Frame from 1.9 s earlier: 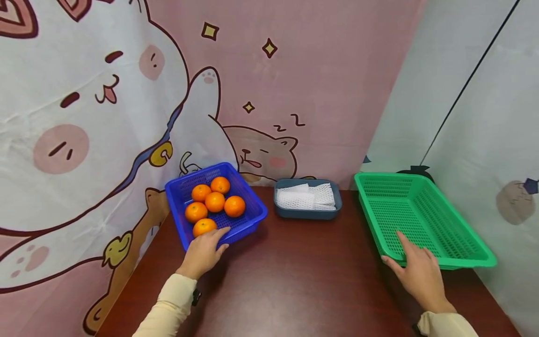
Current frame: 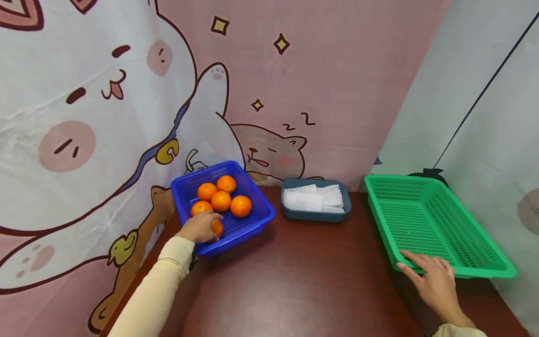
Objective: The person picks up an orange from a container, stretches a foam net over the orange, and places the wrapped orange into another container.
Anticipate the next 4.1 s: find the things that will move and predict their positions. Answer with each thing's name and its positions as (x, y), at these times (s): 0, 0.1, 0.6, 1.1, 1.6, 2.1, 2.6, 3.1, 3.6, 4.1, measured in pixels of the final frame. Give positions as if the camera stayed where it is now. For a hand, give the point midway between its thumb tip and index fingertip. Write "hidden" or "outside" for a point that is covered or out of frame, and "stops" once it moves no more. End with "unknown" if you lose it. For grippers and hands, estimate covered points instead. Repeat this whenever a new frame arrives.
orange: (213, 228) (213, 229) (214, 230) (219, 222) (229, 212) (263, 222) (288, 241) (297, 249) stops
left hand: (226, 229) (225, 230) (224, 230) (230, 223) (241, 213) (274, 223) (299, 241) (309, 248) (309, 247) (300, 237)

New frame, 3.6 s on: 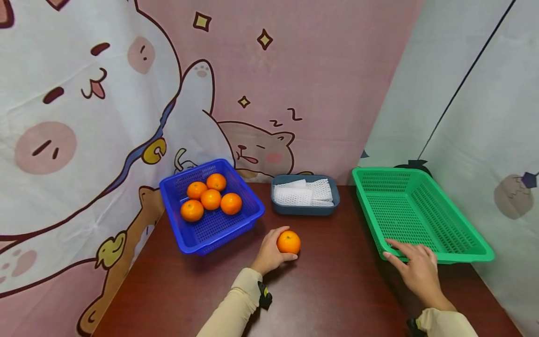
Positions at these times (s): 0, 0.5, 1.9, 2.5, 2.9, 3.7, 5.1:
left hand: (299, 242) (289, 232) (244, 228) stops
right hand: (392, 248) (392, 247) (376, 221) (333, 197) (316, 193) (292, 191) (301, 182)

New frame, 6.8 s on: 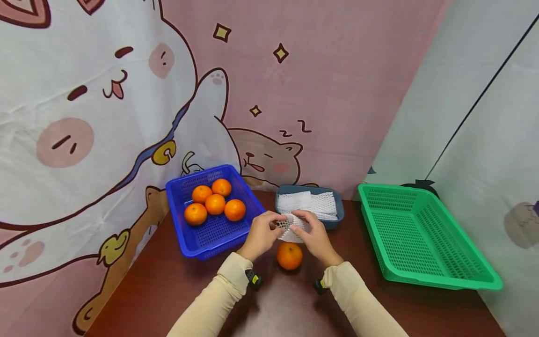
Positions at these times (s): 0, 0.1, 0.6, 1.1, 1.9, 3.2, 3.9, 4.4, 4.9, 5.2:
orange: (290, 256) (290, 256) (290, 256) (290, 256) (290, 256) (283, 249) (289, 228) (305, 230) (301, 235) (298, 236)
white foam net sleeve: (291, 228) (291, 230) (293, 233) (297, 234) (306, 231) (311, 237) (308, 240) (305, 248) (309, 241) (310, 239)
left hand: (292, 224) (294, 225) (299, 227) (302, 228) (299, 230) (291, 249) (292, 227) (307, 230) (305, 235) (302, 237)
right hand: (297, 220) (297, 216) (295, 225) (300, 232) (309, 228) (314, 234) (309, 238) (306, 240) (308, 235) (308, 235)

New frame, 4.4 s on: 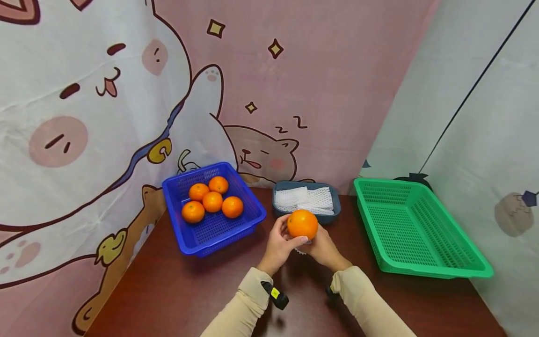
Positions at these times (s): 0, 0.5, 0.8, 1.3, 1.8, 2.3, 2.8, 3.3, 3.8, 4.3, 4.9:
orange: (302, 226) (299, 231) (296, 232) (294, 235) (287, 234) (290, 229) (285, 226) (284, 227) (285, 231) stops
white foam net sleeve: (303, 243) (307, 236) (307, 235) (303, 236) (294, 230) (292, 226) (291, 223) (287, 225) (286, 228) (287, 230) (285, 233)
left hand: (305, 225) (303, 231) (300, 232) (298, 234) (295, 234) (292, 225) (289, 223) (289, 226) (294, 230) (293, 230) (286, 234)
right hand: (304, 235) (306, 231) (306, 230) (314, 229) (304, 233) (311, 230) (302, 238) (300, 238) (302, 227) (293, 238) (293, 243)

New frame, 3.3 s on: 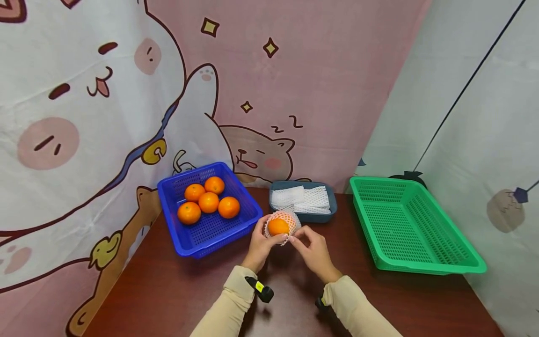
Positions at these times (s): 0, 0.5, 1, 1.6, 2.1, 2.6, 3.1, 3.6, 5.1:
orange: (280, 227) (282, 231) (283, 230) (281, 232) (289, 241) (293, 243) (298, 242) (294, 240) (300, 244)
white foam net sleeve: (284, 225) (283, 227) (284, 230) (281, 232) (289, 242) (292, 243) (295, 242) (293, 240) (297, 245)
left hand: (286, 225) (291, 229) (290, 229) (283, 234) (287, 242) (293, 243) (285, 234) (297, 238) (249, 230)
right hand: (297, 238) (298, 226) (290, 238) (290, 243) (301, 234) (297, 243) (301, 240) (299, 239) (302, 244)

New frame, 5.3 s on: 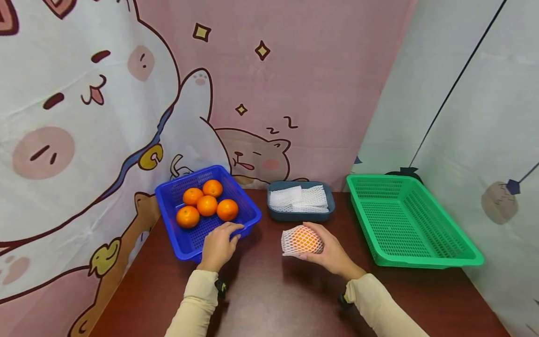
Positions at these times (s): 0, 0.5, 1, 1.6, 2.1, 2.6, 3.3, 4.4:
orange: (305, 241) (333, 215) (376, 209) (394, 225) (393, 238) (392, 241) (405, 237) (405, 237)
white foam net sleeve: (302, 241) (330, 216) (372, 209) (390, 225) (390, 238) (389, 241) (406, 238) (406, 238)
right hand: (307, 239) (337, 215) (381, 207) (397, 222) (395, 236) (395, 238) (384, 225) (378, 244)

